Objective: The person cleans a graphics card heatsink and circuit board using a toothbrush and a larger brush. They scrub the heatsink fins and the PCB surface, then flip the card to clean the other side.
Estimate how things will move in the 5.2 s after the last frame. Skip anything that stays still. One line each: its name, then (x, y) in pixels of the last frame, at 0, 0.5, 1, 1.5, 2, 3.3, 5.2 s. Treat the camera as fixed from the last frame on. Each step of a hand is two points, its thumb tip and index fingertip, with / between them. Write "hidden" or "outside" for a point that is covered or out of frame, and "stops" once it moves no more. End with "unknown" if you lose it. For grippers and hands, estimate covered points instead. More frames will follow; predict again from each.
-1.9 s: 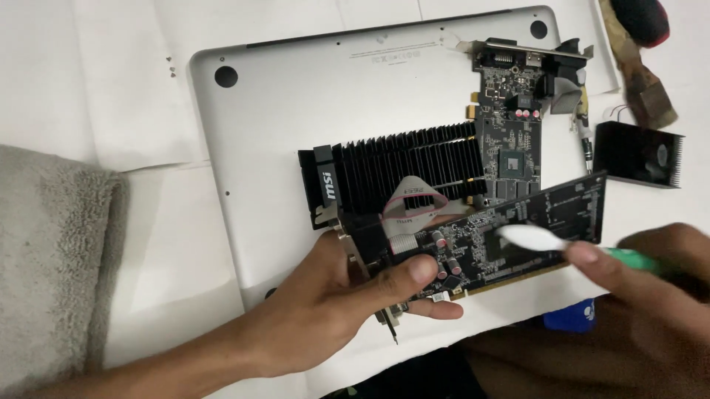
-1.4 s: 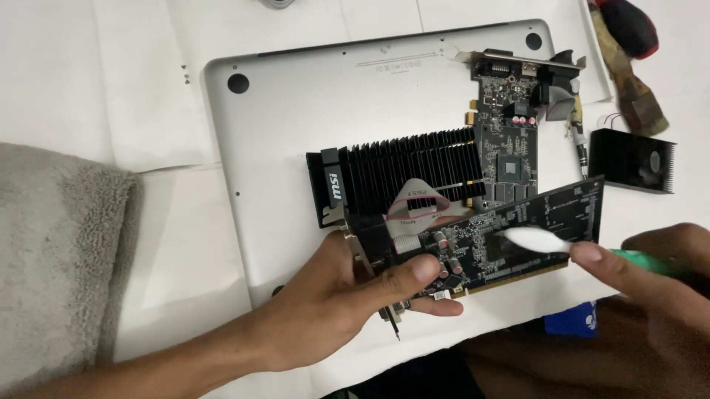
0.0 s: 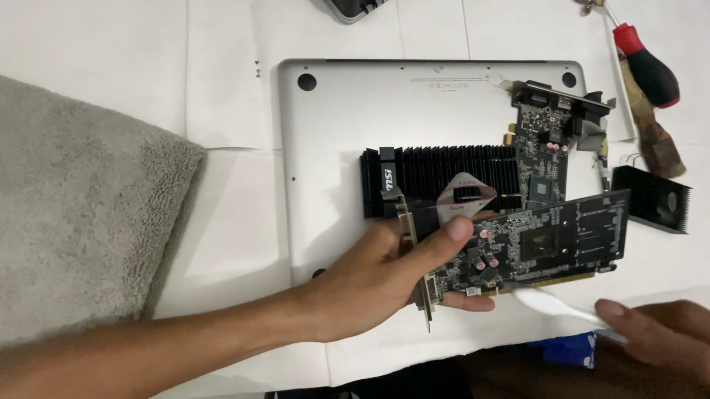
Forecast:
black graphics card with grey ribbon cable: (519, 248) (506, 243) (503, 235) (515, 241) (535, 254) (526, 270) (528, 272)
white and green toothbrush: (588, 318) (536, 296) (520, 305) (519, 313) (626, 258) (593, 304) (580, 337)
left hand: (463, 222)/(497, 201) (451, 222)/(501, 189) (446, 211)/(493, 195) (454, 216)/(488, 220) (470, 231)/(506, 210) (498, 294)/(514, 262) (490, 294)/(498, 276)
right hand: (614, 392)/(600, 307) (519, 354)/(471, 356) (510, 373)/(486, 309) (523, 369)/(501, 301) (646, 305)/(618, 258) (636, 323)/(622, 332) (641, 378)/(615, 333)

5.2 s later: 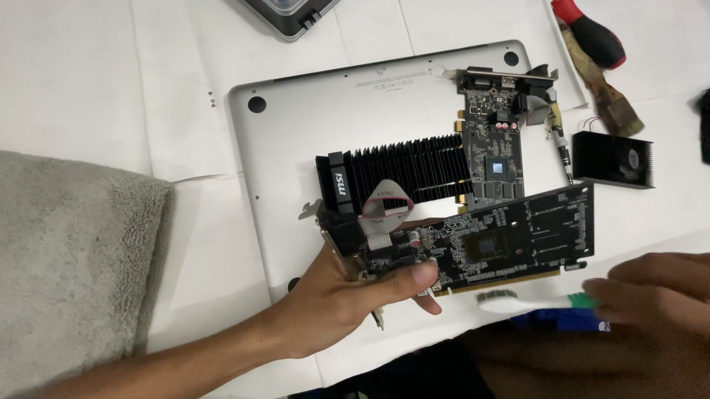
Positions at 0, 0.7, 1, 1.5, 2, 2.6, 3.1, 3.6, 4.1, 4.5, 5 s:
black graphics card with grey ribbon cable: (466, 245) (473, 267) (625, 320) (489, 274) (465, 255) (479, 249) (481, 251) (474, 258) (471, 265) stops
white and green toothbrush: (560, 301) (596, 262) outside outside (591, 216) (612, 212) (616, 232) (603, 244) (595, 254) (588, 259) (587, 257)
left hand: (431, 271)/(443, 253) (434, 311)/(458, 239) (362, 370)/(467, 235) (407, 268)/(399, 241) (348, 219)/(413, 239) (342, 214)/(421, 235) (339, 210)/(417, 238) (338, 211)/(415, 238) (342, 212)/(420, 242) (343, 213)/(422, 242) (382, 255)/(421, 245)
right hand: (621, 331)/(592, 292) (569, 276)/(564, 258) outside (638, 211)/(621, 189) (553, 236)/(538, 218) (569, 231)/(578, 209) (580, 232)/(580, 227) (576, 262)/(562, 240) (567, 265)/(560, 250) (561, 272)/(580, 266) (559, 271)/(566, 259)

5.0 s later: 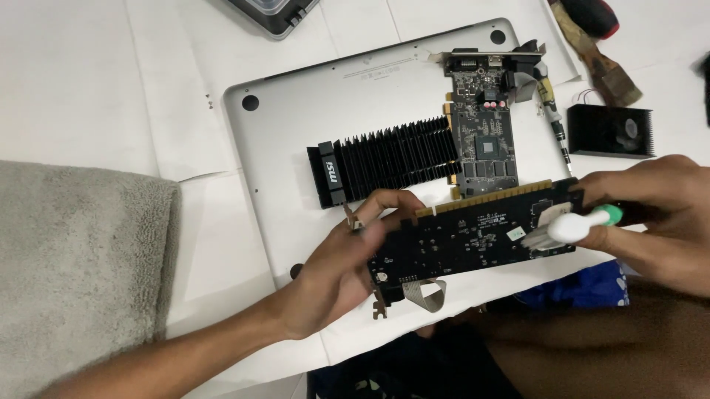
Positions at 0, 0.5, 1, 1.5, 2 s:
left hand: (378, 223)/(419, 215) (424, 259)/(424, 226) (376, 206)/(420, 220) (339, 186)/(420, 218) (331, 188)/(414, 217)
right hand: (561, 237)/(568, 226) (559, 232)/(554, 211) (556, 233)/(548, 215) (553, 228)/(543, 212) unknown

